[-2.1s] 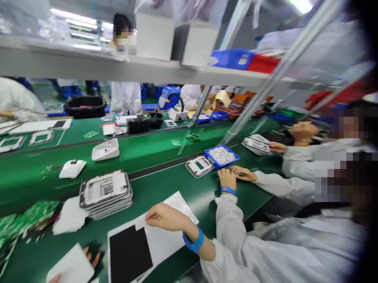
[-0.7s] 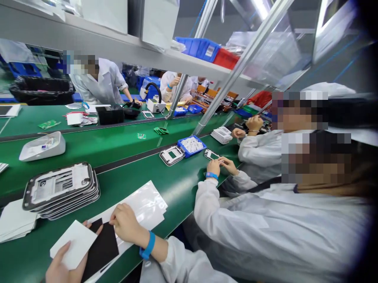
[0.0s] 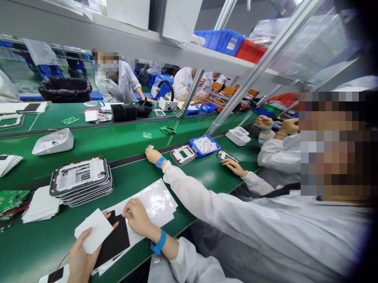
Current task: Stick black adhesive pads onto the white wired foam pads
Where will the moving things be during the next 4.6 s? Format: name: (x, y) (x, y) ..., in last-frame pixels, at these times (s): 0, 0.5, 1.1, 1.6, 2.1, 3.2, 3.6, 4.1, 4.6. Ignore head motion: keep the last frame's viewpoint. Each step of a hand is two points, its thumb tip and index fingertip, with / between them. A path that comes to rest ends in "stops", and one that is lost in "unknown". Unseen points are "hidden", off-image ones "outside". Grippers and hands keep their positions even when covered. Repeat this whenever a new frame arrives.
white wired foam pad: (94, 230) (95, 230) (106, 230) (110, 247) (102, 254) (101, 262) (102, 261) (103, 260) (106, 259)
black adhesive pad: hidden (120, 213) (135, 204) (144, 217) (108, 237) (104, 241) (105, 240) (105, 239) (109, 236)
left hand: (94, 224)/(95, 210) (95, 224)/(97, 210) (105, 224)/(106, 209) (113, 255)/(121, 217) (108, 259)/(115, 223) (105, 247)/(121, 225) (107, 244)/(121, 225) (111, 240)/(120, 225) (113, 236)/(121, 222)
right hand: (126, 213)/(125, 216) (130, 210)/(127, 211) (136, 203)/(140, 203) (145, 219)/(148, 221) (117, 225)/(118, 207) (112, 227)/(128, 209) (111, 226)/(130, 208) (110, 226)/(133, 208) (114, 223)/(134, 207)

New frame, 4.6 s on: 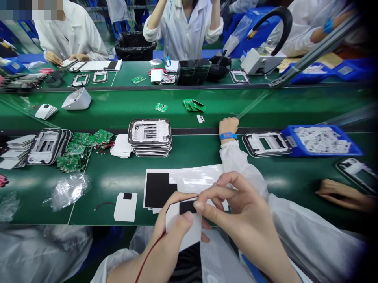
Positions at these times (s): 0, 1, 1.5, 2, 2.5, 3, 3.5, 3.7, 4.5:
white wired foam pad: (184, 225) (184, 225) (181, 207) (179, 196) (196, 189) (199, 192) (119, 212) (122, 209) (123, 181)
black adhesive pad: (188, 207) (187, 206) (186, 199) (184, 182) (201, 175) (205, 182) (121, 199) (122, 196) hidden
right hand: (196, 198)/(218, 190) (194, 198)/(216, 191) (197, 199)/(216, 184) (194, 184)/(205, 173) (208, 173)/(211, 170) (210, 181)/(207, 188) (182, 189)/(178, 185) (184, 192)/(180, 187) (192, 201)/(188, 197)

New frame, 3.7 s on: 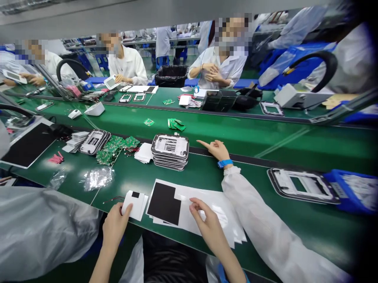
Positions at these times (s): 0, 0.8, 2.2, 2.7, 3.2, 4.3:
white wired foam pad: (133, 204) (138, 180) stops
black adhesive pad: (135, 194) hidden hidden (140, 172) stops
left hand: (131, 204)/(127, 209) (133, 221)/(142, 210) (146, 182)/(147, 175) (143, 164)/(156, 145) (150, 158)/(153, 150) (145, 163)/(153, 148)
right hand: (191, 205)/(189, 201) (199, 220)/(196, 215) (200, 227)/(196, 220) (200, 225)/(196, 218) (201, 221)/(198, 215) (202, 221)/(198, 215)

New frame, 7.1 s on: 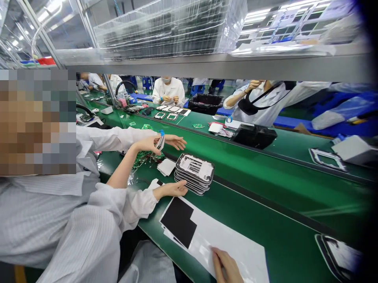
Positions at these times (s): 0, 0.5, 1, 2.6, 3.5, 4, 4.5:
stack of white wired foam pads: (161, 142) (176, 193) (216, 251) (199, 226) (214, 232) (201, 239) (190, 259)
left hand: (161, 155)/(168, 140) (176, 230)/(191, 191) (197, 259)/(224, 240) (205, 246)/(204, 209) (219, 234)/(226, 224) (207, 236)/(214, 233) (197, 256)/(200, 237)

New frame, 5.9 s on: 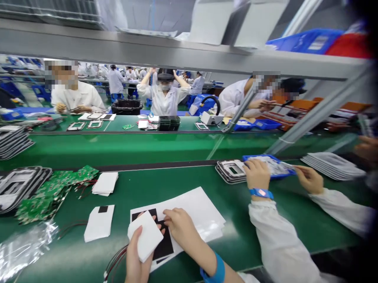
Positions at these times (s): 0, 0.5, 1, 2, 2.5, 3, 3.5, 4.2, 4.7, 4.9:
stack of white wired foam pads: (145, 235) hidden hidden (143, 235) outside outside outside stops
black adhesive pad: hidden hidden hidden (179, 198) (183, 256) (166, 271) (166, 271) stops
right hand: (172, 220)/(163, 217) (167, 229)/(163, 222) (171, 224)/(167, 215) (182, 201)/(191, 197) (186, 243)/(194, 225) (173, 260)/(187, 228) (174, 260)/(186, 230) (175, 257)/(184, 234) (175, 260)/(183, 238) (175, 262)/(183, 239)

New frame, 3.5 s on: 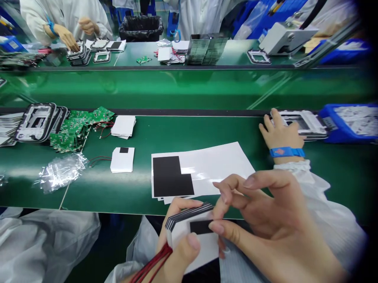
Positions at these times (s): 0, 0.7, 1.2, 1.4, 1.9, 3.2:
stack of white wired foam pads: (193, 237) (192, 236) (192, 235) (192, 235) (190, 229) (156, 198)
black adhesive pad: (201, 227) (199, 225) (199, 224) (198, 222) (195, 217) hidden
left hand: (199, 234)/(201, 209) (202, 237)/(199, 210) (202, 228)/(203, 210) (202, 229)/(202, 208) (199, 221)/(196, 204) (157, 190)/(156, 174)
right hand: (211, 216)/(243, 192) (212, 213)/(238, 196) (211, 214)/(236, 200) (211, 216)/(234, 201) (205, 208)/(216, 192) (169, 206)/(151, 176)

